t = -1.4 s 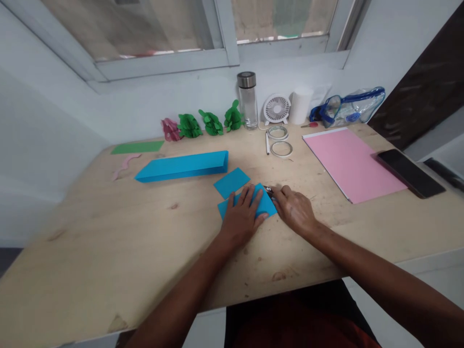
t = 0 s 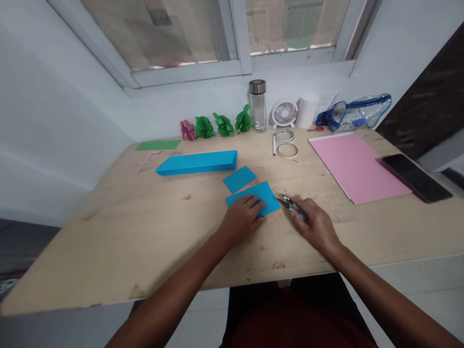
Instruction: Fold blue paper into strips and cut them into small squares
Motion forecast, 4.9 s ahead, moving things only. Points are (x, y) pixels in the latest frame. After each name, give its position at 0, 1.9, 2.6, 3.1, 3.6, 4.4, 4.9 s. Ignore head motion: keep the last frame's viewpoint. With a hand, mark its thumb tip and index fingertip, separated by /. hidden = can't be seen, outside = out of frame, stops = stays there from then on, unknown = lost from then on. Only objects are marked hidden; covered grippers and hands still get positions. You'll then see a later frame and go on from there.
light blue thread snips: (291, 206) (279, 195) (280, 195) (247, 200) (253, 195) (287, 193) (294, 194)
folded blue paper piece: (253, 201) (219, 185) (230, 194) (214, 191) (201, 173) (263, 214) (281, 203)
small blue paper rectangle: hidden (244, 186) (255, 192) (242, 190) stops
left hand: (263, 219)/(264, 205) (220, 162)/(219, 163) (220, 182)/(223, 173) (205, 186)/(205, 176) (193, 174)/(189, 166) (268, 189)/(271, 184) (286, 186)/(287, 184)
right hand: (293, 212)/(288, 198) (279, 202)/(274, 190) (279, 200)/(274, 190) (253, 207)/(248, 201) (259, 200)/(253, 192) (294, 198)/(287, 183) unknown

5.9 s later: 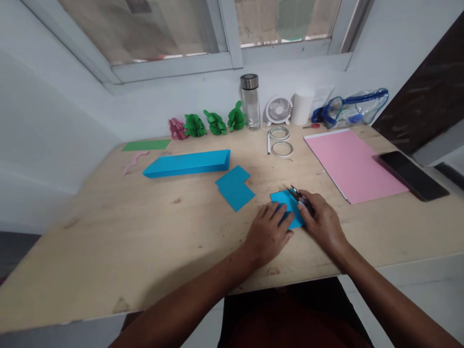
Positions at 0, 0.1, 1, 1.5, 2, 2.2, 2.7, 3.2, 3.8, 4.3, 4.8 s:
light blue thread snips: (301, 198) (295, 196) (285, 186) (282, 194) (284, 192) (286, 183) (286, 186) (292, 199) (304, 208) (307, 225) (301, 223)
folded blue paper piece: (288, 209) (285, 208) (273, 201) stops
left hand: (293, 233)/(293, 217) (287, 229)/(290, 215) (269, 222)/(274, 208) (269, 217)/(276, 206) (274, 221)/(285, 207) (274, 221)/(285, 207) (276, 213)/(278, 192) (277, 214)/(279, 189) (278, 222)/(280, 197) (278, 215)/(278, 208) (278, 215)/(278, 206)
right hand: (300, 206)/(296, 192) (296, 203)/(291, 191) (283, 193)/(281, 181) (286, 198)/(280, 187) (290, 196)/(281, 186) (290, 188)/(281, 179) (292, 190)/(282, 180) (297, 204)/(286, 195) (311, 219)/(299, 202) (305, 232)/(300, 214) (301, 229)/(295, 212)

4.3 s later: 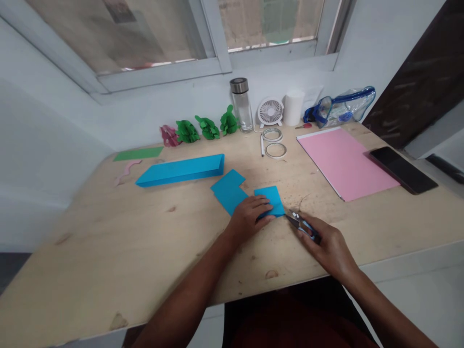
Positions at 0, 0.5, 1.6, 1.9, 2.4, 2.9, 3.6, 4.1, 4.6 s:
light blue thread snips: (302, 225) (297, 224) (296, 222) (295, 223) (295, 221) (295, 221) (294, 209) (291, 202) (287, 195)
left hand: (274, 217)/(274, 210) (274, 217)/(274, 208) (273, 211)/(274, 209) (274, 217)/(275, 199) stops
right hand: (301, 232)/(296, 214) (297, 229)/(291, 213) (296, 228)/(292, 214) (295, 226)/(292, 211) (296, 225)/(295, 212) (297, 224)/(298, 212) (295, 214)/(295, 202) (293, 207)/(293, 196) (290, 202)/(290, 191)

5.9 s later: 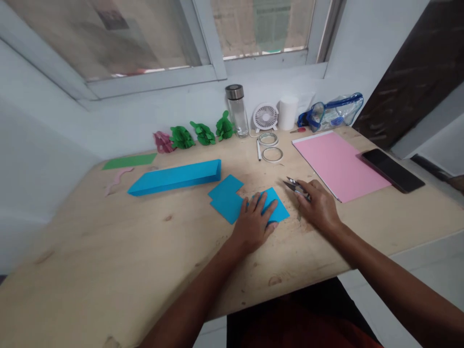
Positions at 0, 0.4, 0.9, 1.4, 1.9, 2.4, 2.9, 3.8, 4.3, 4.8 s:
light blue thread snips: (297, 189) (293, 198) (294, 199) (291, 200) (282, 198) (279, 195) (290, 200) stops
folded blue paper piece: (273, 207) (272, 206) (258, 204) (230, 202) (230, 202) (230, 203) (229, 205) (220, 189) stops
long blue paper strip: (176, 176) (176, 176) (176, 176) (171, 174) (172, 175) (244, 213) (288, 241) (270, 243) (259, 240) (250, 242)
left hand: (274, 223)/(274, 202) (261, 202)/(258, 192) (247, 194)/(244, 189) (203, 178)/(203, 171) (205, 179)/(201, 175) (239, 241)/(246, 234) (227, 220)/(231, 207) (246, 280)/(252, 269) (239, 274)/(243, 277) (238, 274)/(244, 274)
right hand: (297, 192)/(295, 182) (292, 205)/(289, 194) (292, 206)/(290, 196) (288, 208)/(286, 197) (280, 205)/(278, 195) (281, 212)/(276, 191) (309, 248)/(297, 240) (282, 258)/(286, 269) (275, 250)/(279, 260) (277, 267)/(275, 269)

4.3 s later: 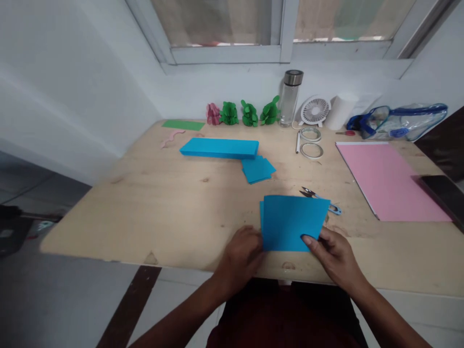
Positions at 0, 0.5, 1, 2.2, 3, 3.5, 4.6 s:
long blue paper strip: (291, 222) (279, 222) (280, 213) (280, 216) stops
left hand: (262, 245)/(264, 250) (260, 246)/(265, 248) (269, 241)/(274, 213) (274, 246)/(278, 215) (275, 253)/(277, 212) (273, 257)/(275, 204) (273, 257)/(278, 204)
right hand: (304, 237)/(304, 248) (298, 254)/(295, 256) (289, 223)/(296, 236) (294, 220)/(298, 200) (297, 223)/(296, 204) (266, 242)/(266, 219) (276, 213)/(271, 203)

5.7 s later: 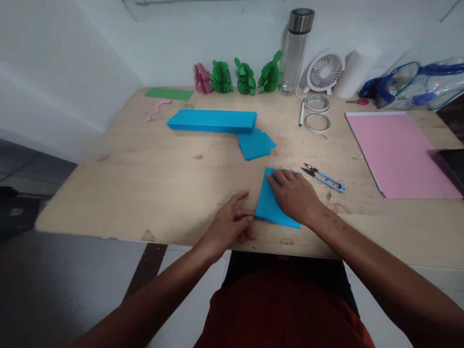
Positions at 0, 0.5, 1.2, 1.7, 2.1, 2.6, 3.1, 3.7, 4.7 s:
left hand: (258, 218)/(248, 193) (249, 194)/(255, 181) (260, 192)/(270, 169) (264, 190)/(272, 170) (265, 191)/(273, 170) (264, 191)/(273, 171) (273, 202)/(276, 181) (273, 203)/(275, 181) (270, 199)/(275, 181)
right hand: (277, 189)/(269, 180) (276, 190)/(269, 180) (274, 191)/(268, 180) (260, 234)/(258, 213) (261, 238)/(257, 228) (268, 233)/(262, 221) (282, 242)/(274, 226) (299, 232)/(290, 210) (279, 246)/(269, 220)

